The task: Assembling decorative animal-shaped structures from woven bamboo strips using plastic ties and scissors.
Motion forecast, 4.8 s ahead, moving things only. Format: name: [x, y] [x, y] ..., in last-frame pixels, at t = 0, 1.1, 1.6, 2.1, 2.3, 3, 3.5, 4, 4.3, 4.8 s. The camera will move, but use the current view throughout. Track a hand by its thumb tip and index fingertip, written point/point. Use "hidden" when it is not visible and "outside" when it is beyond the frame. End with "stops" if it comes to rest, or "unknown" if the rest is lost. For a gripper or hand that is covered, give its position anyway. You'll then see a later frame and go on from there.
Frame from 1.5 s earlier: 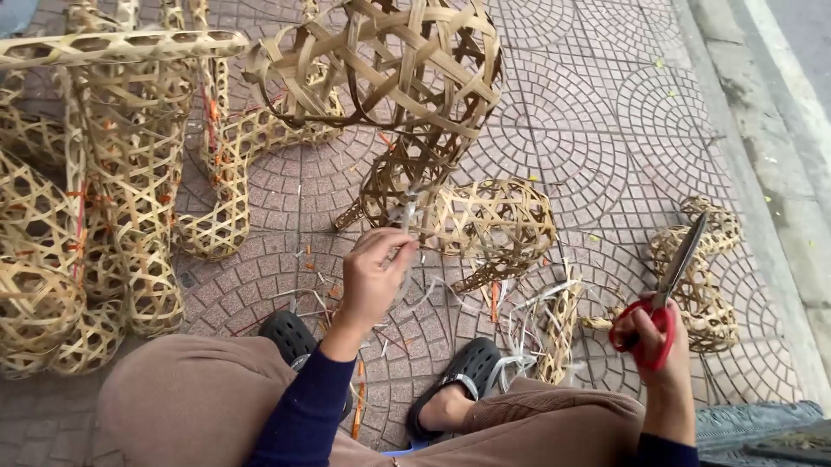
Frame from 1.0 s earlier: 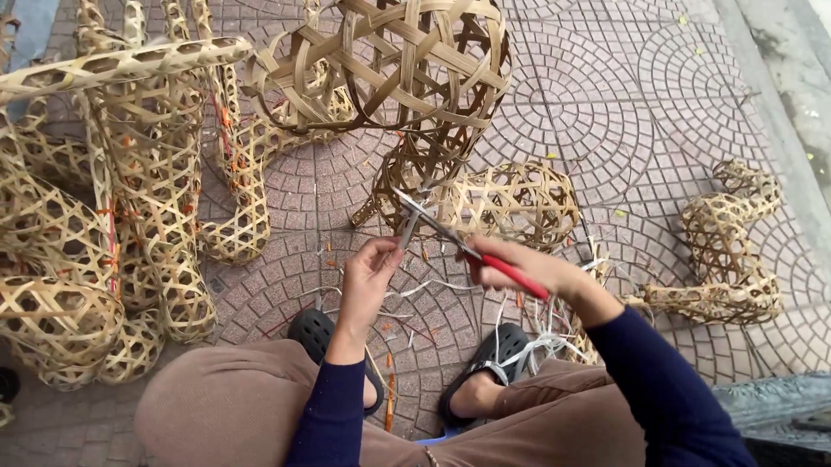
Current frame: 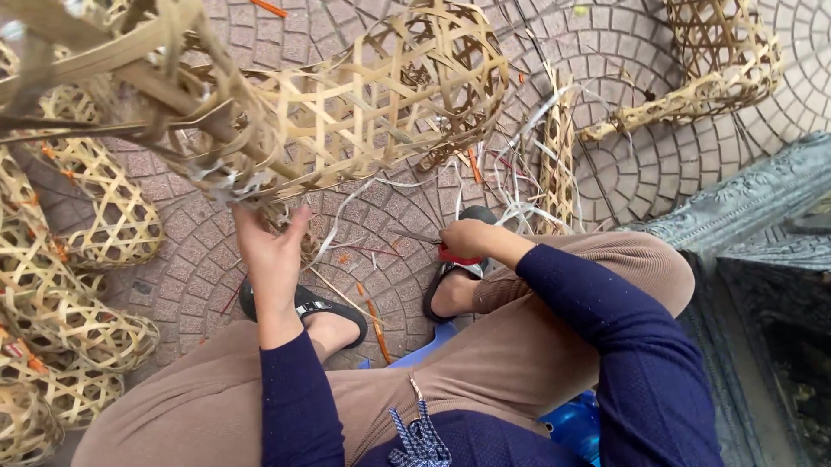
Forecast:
woven bamboo horse frame: [279, 123] [300, 208] [252, 271] [279, 255] [294, 251] [325, 244] [334, 277] [332, 279] [331, 276] [331, 242]
left hand: [312, 205]/[256, 174] [403, 297]/[407, 194] [355, 323]/[382, 300] [334, 338]/[367, 328] [346, 332]/[372, 324] [366, 292]/[373, 246] [429, 253]/[416, 182] [433, 254]/[410, 185] [429, 255]/[414, 187] [410, 252]/[393, 168]
right hand: [445, 253]/[451, 248] [489, 223]/[492, 204] [501, 357]/[466, 299] [519, 397]/[490, 334] [525, 386]/[520, 350] [497, 303]/[512, 245] [538, 226]/[534, 209] [532, 221]/[533, 243] [528, 213]/[536, 233] [485, 317]/[476, 258]

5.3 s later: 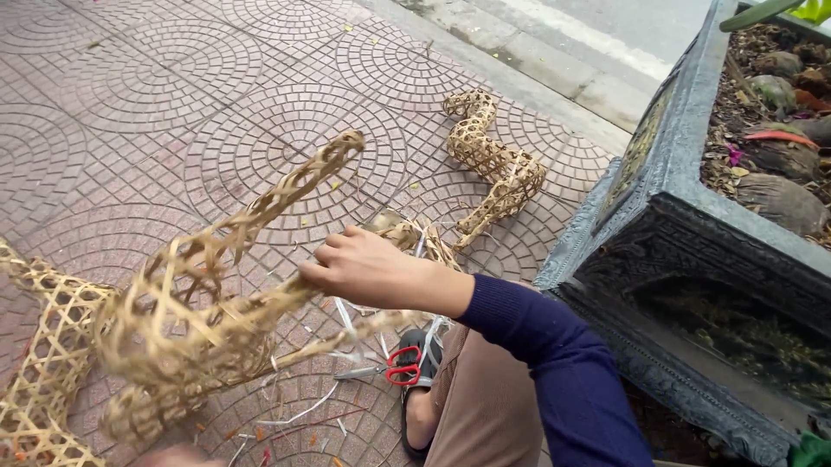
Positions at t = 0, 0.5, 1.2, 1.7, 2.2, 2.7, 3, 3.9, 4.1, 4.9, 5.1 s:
woven bamboo horse frame: [195, 331] [198, 319] [215, 329] [218, 331] [213, 329] [227, 325] [234, 313] [224, 306] [219, 306] [221, 278] [219, 248]
left hand: [239, 441]/[237, 426] [305, 352]/[307, 339] [230, 375]/[203, 371] [217, 369]/[197, 374] [214, 367]/[201, 381] [231, 374]/[191, 383] [237, 385]/[221, 386] [240, 388]/[218, 386] [234, 397]/[193, 395] [279, 371]/[274, 365] [232, 385]/[209, 378]
right hand: [320, 285]/[316, 272] [354, 258]/[340, 233] [347, 316]/[339, 303] [353, 316]/[347, 303] [357, 317]/[353, 304] [369, 323]/[369, 303] [346, 315]/[353, 308] [370, 328]/[375, 311] [375, 334]/[377, 326] [225, 370]/[236, 354] [263, 337]/[263, 326]

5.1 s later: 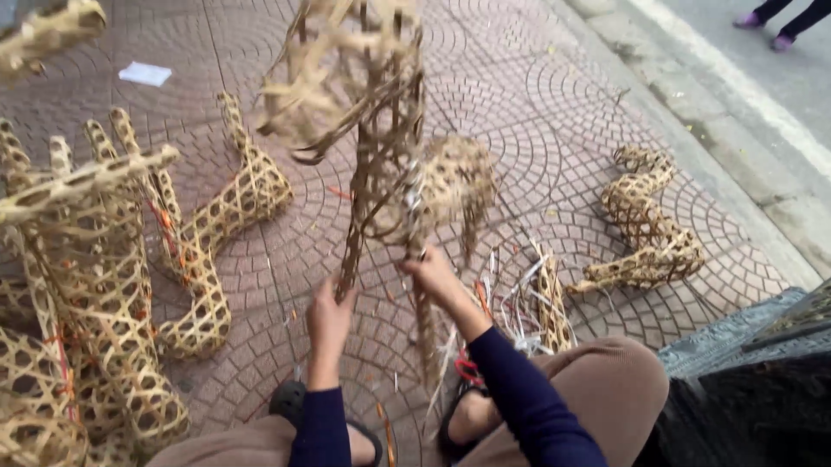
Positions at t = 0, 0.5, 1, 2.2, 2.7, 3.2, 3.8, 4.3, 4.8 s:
woven bamboo horse frame: [403, 182] [394, 202] [388, 201] [384, 204] [393, 205] [387, 229] [403, 236] [386, 227] [374, 199]
left hand: [359, 292]/[344, 278] [360, 297]/[344, 276] [365, 283]/[332, 259] [364, 286]/[349, 268] [357, 299]/[347, 280] [353, 300]/[346, 282] [362, 286]/[353, 277] [361, 295]/[345, 284] [376, 277]/[360, 262]
right hand: [398, 269]/[400, 260] [441, 259]/[424, 250] [445, 266]/[427, 260] [418, 94]/[413, 65] [429, 296]/[421, 283] [437, 328]/[433, 318] [423, 337]/[419, 328] [423, 301]/[422, 292] [380, 306]/[391, 292]

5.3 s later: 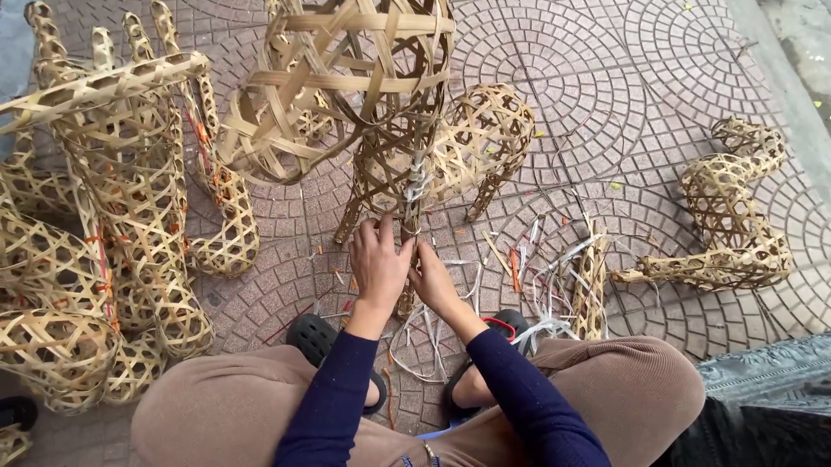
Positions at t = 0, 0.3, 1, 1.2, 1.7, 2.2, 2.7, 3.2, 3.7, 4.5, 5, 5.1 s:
woven bamboo horse frame: [415, 149] [411, 150] [420, 151] [419, 152] [422, 160] [421, 175] [419, 156] [415, 154] stops
long white plastic tie: [418, 344] [418, 344] [418, 344] [418, 344] [418, 344] [418, 344] [448, 300] [436, 298] [461, 253] [495, 315] [505, 322] [507, 322]
left hand: [412, 239]/[390, 214] [410, 239]/[394, 226] [407, 240]/[393, 235] [405, 238]/[397, 243] [403, 236]/[396, 247] [404, 239]/[396, 249] [398, 234]/[389, 231] [393, 237]/[380, 211] [434, 265]/[440, 251] [461, 289]/[464, 286] [463, 291]/[465, 290] [468, 294]/[468, 290]
right hand: [406, 266]/[413, 240] [403, 267]/[411, 255] [400, 263]/[408, 246] [400, 265]/[406, 247] [428, 274]/[431, 249] [432, 324]/[433, 325] [441, 314]/[442, 315] [429, 317]/[425, 301] [477, 254]/[477, 253] [473, 289]/[468, 292] [468, 290]/[478, 302] [465, 291]/[478, 302]

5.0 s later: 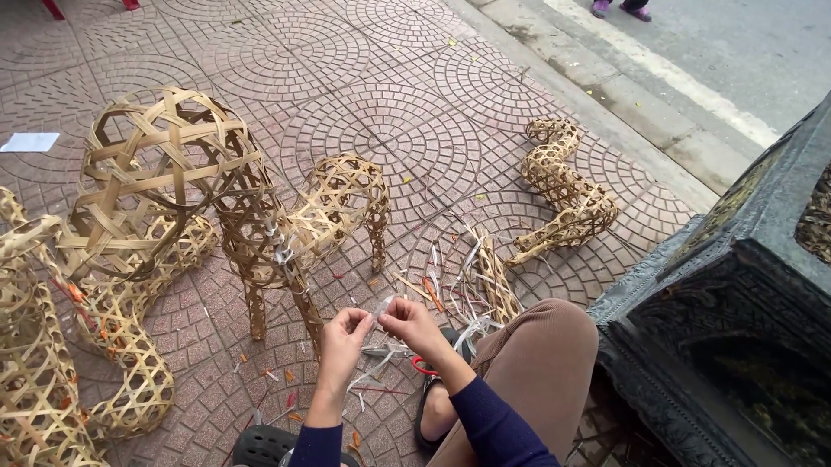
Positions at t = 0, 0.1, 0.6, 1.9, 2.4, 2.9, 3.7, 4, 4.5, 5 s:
long white plastic tie: [380, 311] [383, 311] [387, 307] [354, 340] [218, 392] [94, 428] [348, 330] [314, 310] [306, 306] [292, 304]
left hand: [372, 320]/[374, 319] [377, 320]/[377, 318] [378, 322]/[377, 327] [92, 401]/[82, 399] outside [23, 407]/[13, 386] [365, 357]/[379, 346] [277, 312]/[263, 298] [299, 307]/[270, 296] [304, 301]/[269, 289]
right hand: [378, 318]/[390, 324] [376, 320]/[390, 324] [380, 329]/[387, 325] [646, 261]/[649, 253] [623, 273]/[623, 268] [570, 295]/[568, 290] [367, 306]/[359, 316] [338, 330]/[337, 313] [314, 328]/[308, 310] [323, 322]/[316, 310]

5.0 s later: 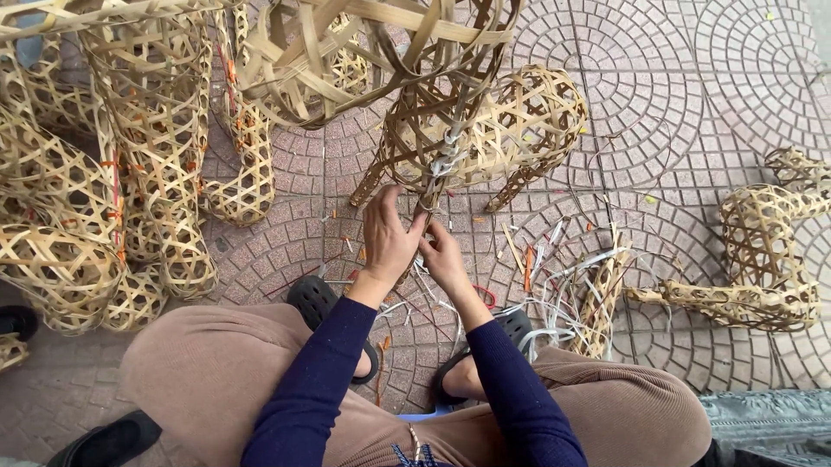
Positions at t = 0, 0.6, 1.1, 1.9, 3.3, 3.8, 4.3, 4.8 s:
long white plastic tie: [423, 227] [426, 241] [431, 227] [432, 212] [428, 210] [427, 209] [422, 204] [419, 202]
left hand: [423, 214]/[401, 184] [421, 213]/[417, 193] [398, 219]/[398, 207] [405, 208]/[412, 201] [419, 194]/[418, 194] [421, 198]/[420, 194] [396, 192]/[398, 184] [400, 191]/[407, 191]
right hand: [423, 238]/[423, 221] [420, 257]/[430, 257] [457, 255]/[459, 252] [449, 235]/[450, 238] [428, 229]/[429, 233] [425, 230]/[426, 234] [427, 221]/[432, 222] [423, 215]/[434, 218]

